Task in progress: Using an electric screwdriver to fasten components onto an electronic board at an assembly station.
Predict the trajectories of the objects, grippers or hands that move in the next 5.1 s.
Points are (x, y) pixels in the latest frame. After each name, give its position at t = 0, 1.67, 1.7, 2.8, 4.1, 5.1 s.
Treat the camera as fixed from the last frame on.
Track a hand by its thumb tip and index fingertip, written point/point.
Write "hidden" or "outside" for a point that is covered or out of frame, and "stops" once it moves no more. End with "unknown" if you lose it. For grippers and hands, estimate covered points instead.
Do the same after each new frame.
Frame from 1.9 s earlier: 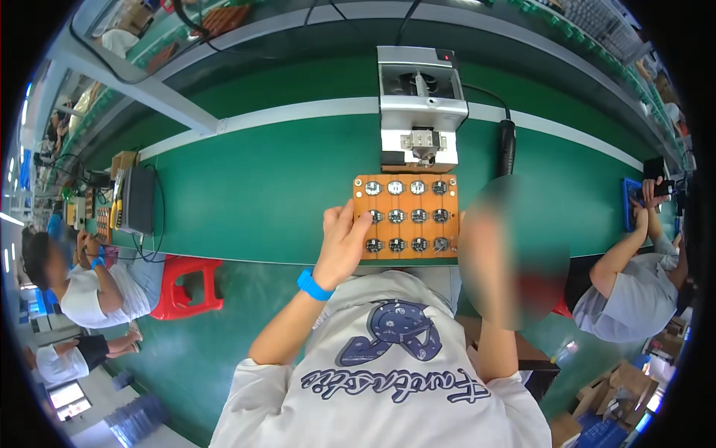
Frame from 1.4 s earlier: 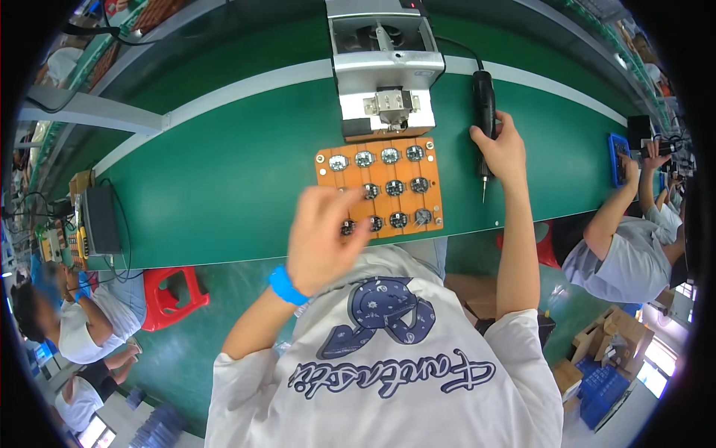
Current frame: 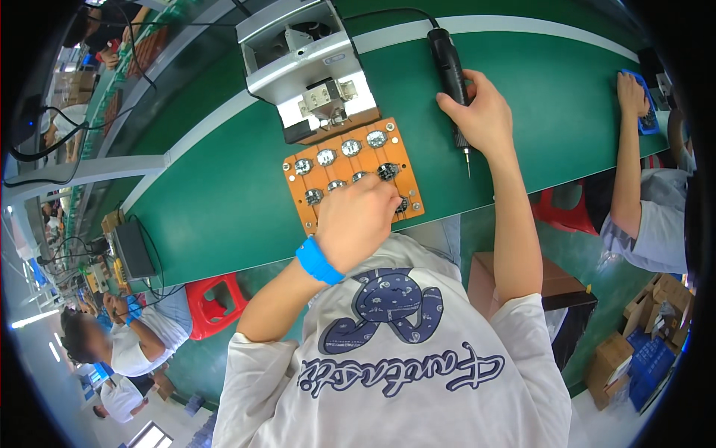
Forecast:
black electric screwdriver: (451, 86) (430, 82) (434, 77) (387, 137) (430, 115) (402, 153)
left hand: (393, 202)/(389, 201) (332, 184)/(326, 162) (333, 183)/(327, 163) (334, 182)/(325, 157) (329, 182)/(325, 164) (334, 178)/(324, 158)
right hand: (440, 97)/(464, 73) (461, 30)/outside (461, 18)/outside (247, 209)/(237, 77) (312, 228)/(255, 65) (270, 223)/(234, 104)

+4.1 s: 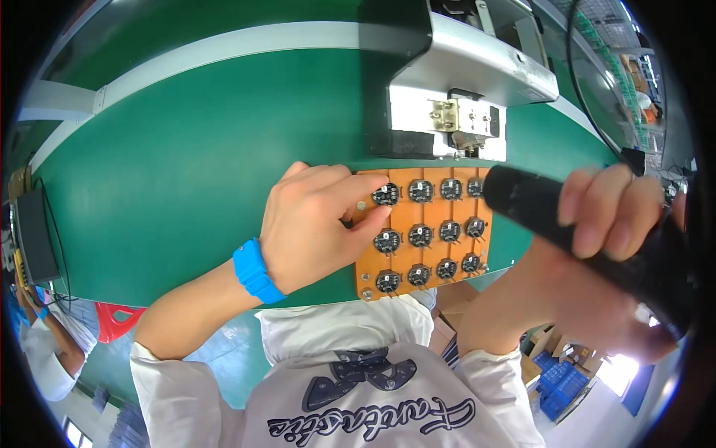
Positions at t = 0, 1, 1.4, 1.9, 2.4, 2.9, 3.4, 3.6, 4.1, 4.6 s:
black electric screwdriver: (587, 230) (541, 252) (591, 167) (523, 250) (485, 239) (483, 244) (609, 209) (602, 163) (581, 219) (581, 133)
left hand: (373, 214)/(378, 188) (380, 210)/(388, 183) (376, 211)/(379, 186) (378, 210)/(381, 189) (373, 217)/(387, 185) (374, 213)/(379, 192) (371, 212)/(376, 182) (373, 213)/(379, 176) (403, 208)/(410, 181) (404, 198)/(403, 177)
right hand: (645, 383)/(678, 207) (625, 389)/(638, 188) unknown

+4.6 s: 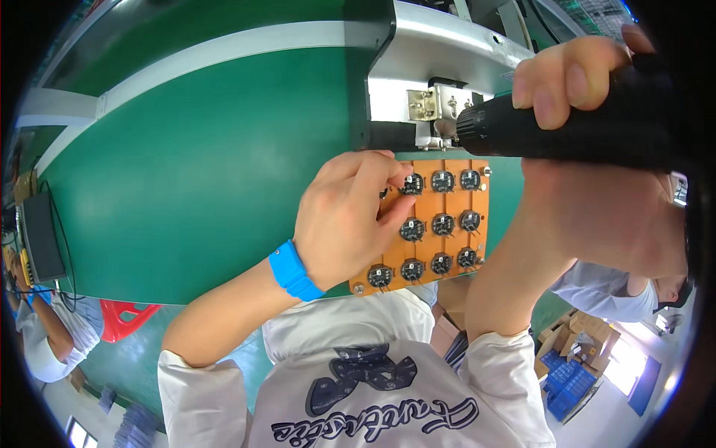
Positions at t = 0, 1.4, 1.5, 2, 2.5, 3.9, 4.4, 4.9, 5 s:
black electric screwdriver: (576, 123) (585, 211) (593, 182) (553, 226) (533, 211) (587, 207) (570, 186) stops
left hand: (400, 199)/(397, 177) (404, 200)/(403, 174) (406, 200)/(403, 175) (407, 200)/(405, 175) (409, 202)/(406, 176) (422, 209)/(430, 175) (437, 200)/(440, 172) (439, 198)/(436, 176) (439, 198)/(435, 176)

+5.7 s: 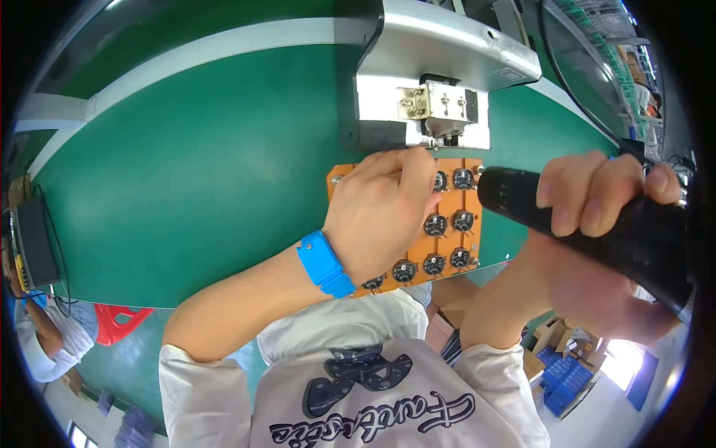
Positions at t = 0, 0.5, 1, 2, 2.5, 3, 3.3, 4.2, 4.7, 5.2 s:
black electric screwdriver: (587, 222) (557, 205) (550, 209) (583, 180) (583, 184) (618, 172) (637, 105) (604, 199) (587, 183) (581, 178)
left hand: (429, 196)/(416, 180) (428, 200)/(422, 174) (425, 197)/(420, 172) (429, 197)/(427, 175) (433, 207)/(437, 191) (440, 203)/(435, 186) (437, 205)/(439, 174) (444, 205)/(444, 189) (443, 213)/(442, 200) (441, 215)/(437, 202)
right hand: (655, 350)/(644, 182) (637, 319)/(596, 161) (633, 309)/(575, 139) (667, 331)/(646, 136) (650, 250)/(611, 113) unknown

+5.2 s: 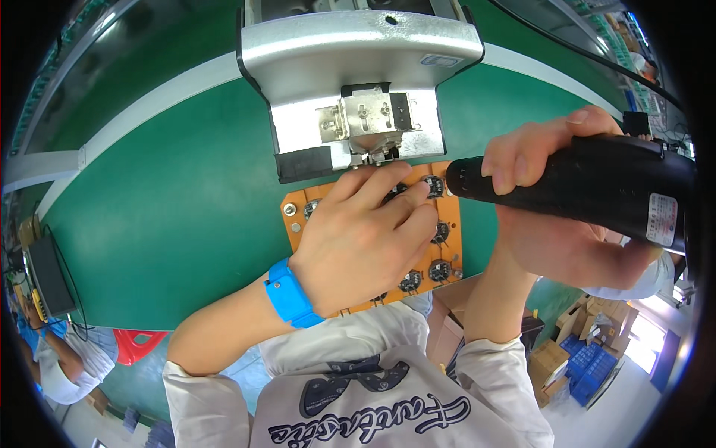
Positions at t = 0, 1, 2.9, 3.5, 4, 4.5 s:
black electric screwdriver: (573, 185) (581, 138) (567, 141) (470, 339) (426, 328) (416, 333)
left hand: (421, 232)/(413, 220) (423, 247)/(412, 232) (347, 279)/(338, 266) (337, 292)/(335, 258) (334, 290)/(342, 260) unknown

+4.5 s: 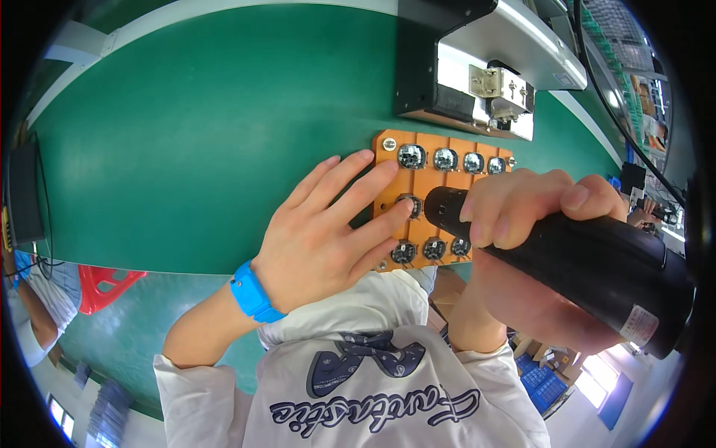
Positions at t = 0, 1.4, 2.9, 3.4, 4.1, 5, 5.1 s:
black electric screwdriver: (559, 249) (548, 269) (599, 243) (614, 201) (584, 248) (636, 137) (626, 127)
right hand: (591, 376)/(579, 199) (601, 380)/(611, 218) (670, 300)/(660, 198) (678, 306)/(683, 180) (617, 385)/(641, 193) unknown

